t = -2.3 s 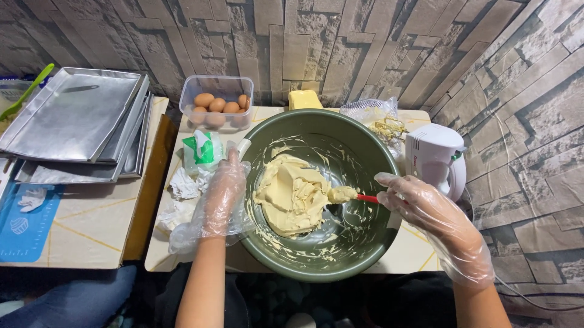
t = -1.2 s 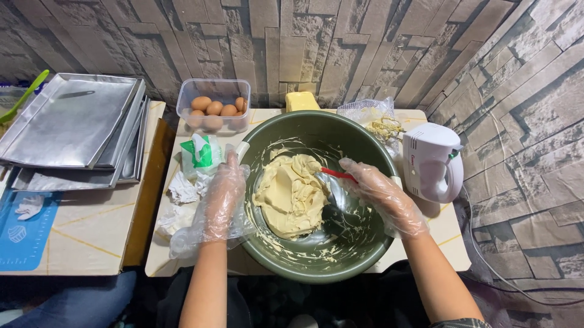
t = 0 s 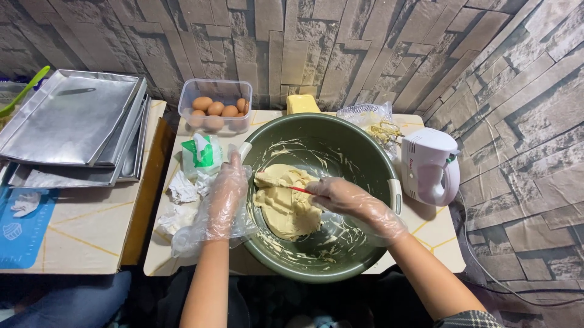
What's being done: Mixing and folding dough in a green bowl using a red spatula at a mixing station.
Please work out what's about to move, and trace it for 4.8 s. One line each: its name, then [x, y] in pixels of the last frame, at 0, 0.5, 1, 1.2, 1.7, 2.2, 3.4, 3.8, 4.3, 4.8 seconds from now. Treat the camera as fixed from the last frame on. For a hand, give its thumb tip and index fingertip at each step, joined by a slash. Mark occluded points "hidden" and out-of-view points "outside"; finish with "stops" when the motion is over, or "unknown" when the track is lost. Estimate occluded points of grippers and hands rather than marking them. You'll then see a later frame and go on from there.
red spatula: [297, 189] [301, 228] [359, 223] [342, 236] [296, 227] [288, 196] [319, 225] [357, 222] [357, 222] [310, 235]
right hand: [317, 203]/[302, 192] [324, 235]/[322, 232] [377, 224]/[383, 225] [360, 231]/[358, 229] [317, 233]/[303, 223] [309, 208]/[291, 199] [338, 234]/[345, 236] [380, 221]/[386, 217] [371, 207]/[377, 212] [329, 236]/[327, 232]

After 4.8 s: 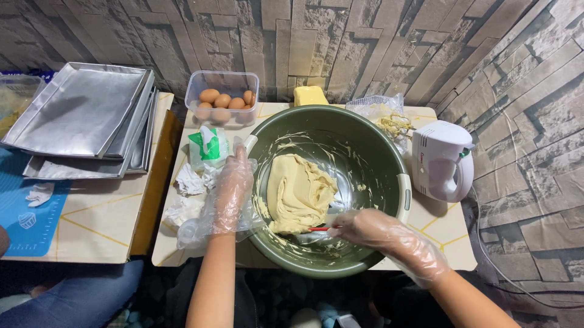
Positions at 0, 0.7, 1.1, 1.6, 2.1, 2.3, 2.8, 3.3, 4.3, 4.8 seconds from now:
red spatula: [316, 230] [301, 177] [320, 172] [320, 212] [370, 218] [355, 219] [332, 219] [316, 225] [323, 195] [356, 174]
right hand: [335, 231]/[333, 228] [314, 190]/[305, 182] [329, 186]/[322, 173] [338, 227]/[336, 221] [424, 210]/[398, 215] [378, 225]/[373, 217] [346, 220]/[343, 213] [345, 233]/[342, 226] [337, 206]/[337, 199] [420, 189]/[397, 188]

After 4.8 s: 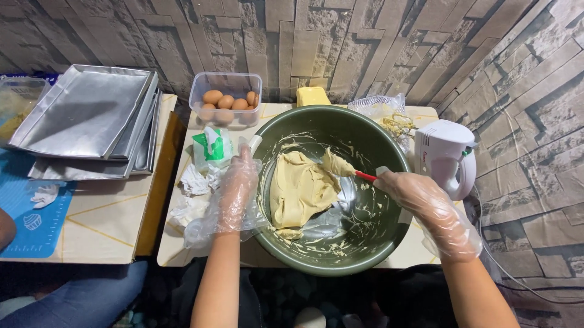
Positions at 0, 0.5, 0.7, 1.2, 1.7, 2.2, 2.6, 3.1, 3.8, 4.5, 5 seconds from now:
red spatula: [361, 175] [356, 219] [338, 231] [322, 229] [306, 208] [316, 181] [330, 175] [332, 199] [337, 178] [329, 176] [322, 183]
left hand: [247, 165]/[241, 148] [248, 165]/[242, 148] [249, 165]/[243, 148] [247, 167]/[243, 148] [246, 168]/[241, 150] [248, 166]/[243, 149] [246, 168]/[242, 150] [246, 167]/[242, 148] [259, 168]/[245, 151] [269, 171]/[262, 148] [266, 172]/[263, 150]
right hand: [425, 189]/[401, 189] [374, 221]/[371, 218] [353, 225]/[352, 226] [345, 235]/[341, 227] [331, 215]/[327, 214] [329, 185]/[327, 182] [348, 183]/[344, 179] [349, 209]/[345, 201] [353, 191]/[343, 184] [339, 199]/[333, 185] [330, 213]/[318, 191]

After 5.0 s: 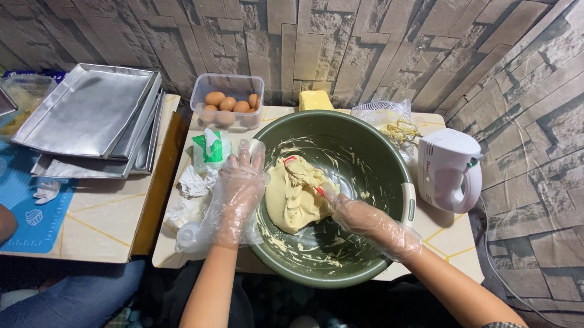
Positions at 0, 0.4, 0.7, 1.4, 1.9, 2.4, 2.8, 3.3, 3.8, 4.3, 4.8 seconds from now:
red spatula: [318, 190] [317, 199] [315, 206] [337, 211] [364, 183] [328, 176] [335, 179] [354, 175] [325, 185] [347, 178] [348, 178]
large green mixing bowl: [330, 199] [331, 199] [330, 199] [328, 198] [327, 198] [324, 198] [325, 198] [325, 208] stops
left hand: [262, 176]/[261, 154] [262, 176]/[261, 155] [260, 175]/[261, 155] [258, 175]/[261, 154] [258, 174]/[261, 154] [260, 176]/[258, 158] [254, 171]/[242, 154] [258, 168]/[254, 148] [264, 168]/[256, 143] [263, 167]/[252, 146] [260, 169]/[250, 156]
right hand: [326, 221]/[315, 197] [330, 228]/[316, 206] [329, 228]/[317, 216] [367, 226]/[362, 217] [385, 192]/[361, 169] [340, 184]/[325, 160] [355, 190]/[346, 165] [371, 200]/[368, 177] [347, 194]/[348, 175] [358, 195]/[361, 180] [360, 197]/[364, 187]

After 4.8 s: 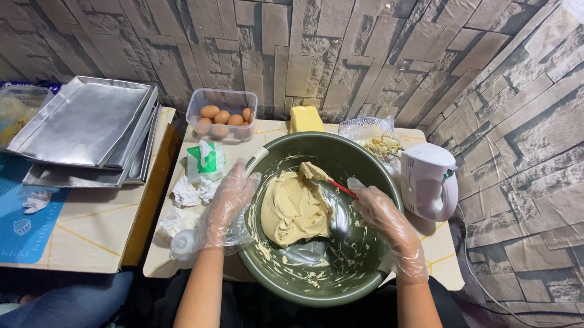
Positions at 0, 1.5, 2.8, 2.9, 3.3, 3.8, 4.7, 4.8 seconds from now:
red spatula: [339, 187] [306, 198] [318, 196] [313, 194] [325, 186] [313, 183] [303, 198] [296, 199]
right hand: [351, 204]/[354, 195] [325, 214]/[320, 203] [338, 195]/[334, 210] [339, 191]/[332, 205] [365, 183]/[350, 193] [339, 187]/[324, 184] [324, 196]/[308, 197] [317, 201]/[301, 201]

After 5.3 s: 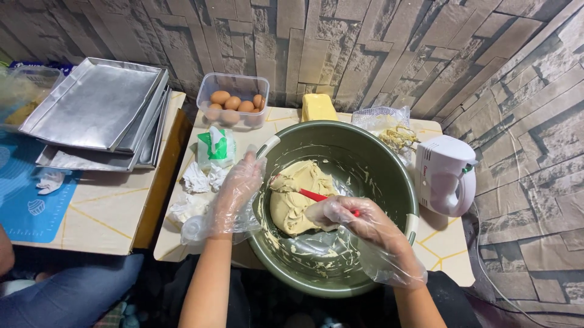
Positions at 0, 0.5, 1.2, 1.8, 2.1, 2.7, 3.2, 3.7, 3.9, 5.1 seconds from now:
red spatula: [312, 196] [303, 202] [301, 203] [297, 199] [288, 211] [283, 217] [296, 206] [313, 188] [313, 195] [296, 208]
right hand: [314, 211]/[313, 230] [305, 219]/[312, 237] [313, 212]/[301, 218] [313, 213]/[300, 208] [302, 233]/[287, 227] [286, 248]/[280, 241] [305, 234]/[302, 224] [316, 206]/[318, 209] [316, 213]/[321, 216] [311, 225]/[301, 221]

